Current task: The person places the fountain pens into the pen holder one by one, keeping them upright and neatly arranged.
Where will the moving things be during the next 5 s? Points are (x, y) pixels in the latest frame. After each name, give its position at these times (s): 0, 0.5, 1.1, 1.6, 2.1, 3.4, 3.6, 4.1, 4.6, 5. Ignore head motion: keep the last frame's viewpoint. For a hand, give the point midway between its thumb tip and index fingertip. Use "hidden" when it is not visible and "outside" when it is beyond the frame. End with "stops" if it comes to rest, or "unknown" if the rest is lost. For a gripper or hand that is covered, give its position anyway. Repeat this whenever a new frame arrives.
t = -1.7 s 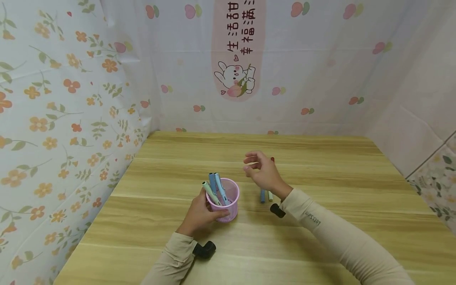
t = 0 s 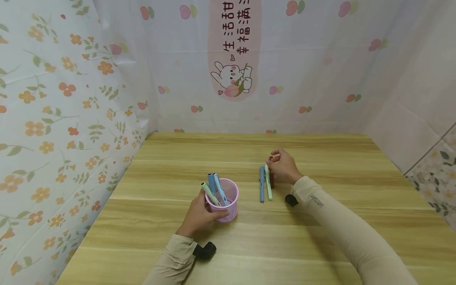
dark red fountain pen: (271, 177) (271, 177) (273, 174) (276, 173) (279, 174) (275, 172) (275, 171) (272, 170) (269, 169) (266, 168)
right hand: (271, 158) (274, 162) (273, 166) (276, 167) (280, 167) (278, 162) (278, 161) (275, 160) (272, 158) (269, 157)

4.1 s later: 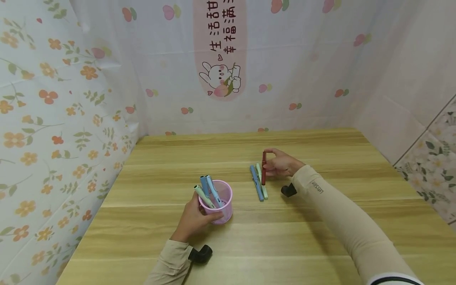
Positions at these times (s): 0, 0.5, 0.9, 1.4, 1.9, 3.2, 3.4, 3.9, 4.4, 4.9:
dark red fountain pen: (264, 169) (260, 168) (258, 167) (255, 167) (247, 168) (237, 168) (235, 168) (231, 172) (219, 190) (219, 190)
right hand: (267, 158) (264, 157) (261, 156) (256, 156) (250, 156) (243, 154) (241, 155) (235, 161) (237, 168) (248, 160)

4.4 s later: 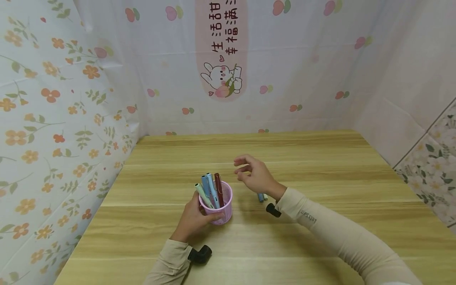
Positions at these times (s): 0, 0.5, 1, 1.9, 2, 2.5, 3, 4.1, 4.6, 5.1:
pale green fountain pen: (266, 196) (266, 196) (266, 196) (263, 182) (264, 182) (266, 181) (268, 179) (261, 174) (256, 171) (253, 172)
right hand: (238, 168) (249, 161) (256, 160) (263, 170) (263, 171) (266, 173) (267, 168) (262, 162) (260, 159) (257, 157)

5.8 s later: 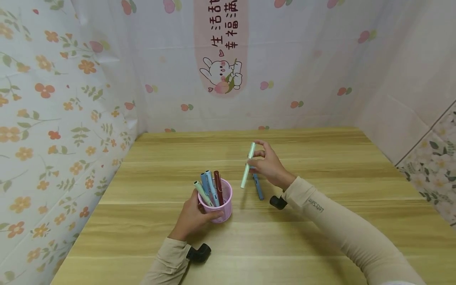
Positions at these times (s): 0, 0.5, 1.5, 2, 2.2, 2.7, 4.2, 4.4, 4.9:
pale green fountain pen: (248, 165) (243, 164) (237, 169) (225, 188) stops
right hand: (254, 151) (251, 149) (244, 156) (235, 167) (237, 164) (244, 159) (255, 171) stops

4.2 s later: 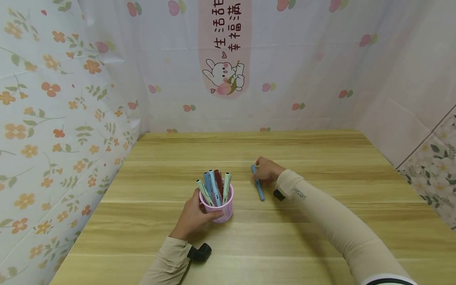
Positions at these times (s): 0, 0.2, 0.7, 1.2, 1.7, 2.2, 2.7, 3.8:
slate blue fountain pen: (258, 183) (258, 183) (258, 182) (259, 181) (257, 178) (256, 178) (254, 175) (247, 170)
right hand: (256, 171) (257, 174) (258, 174) (259, 173) (257, 172) (257, 166) (256, 162) (250, 156)

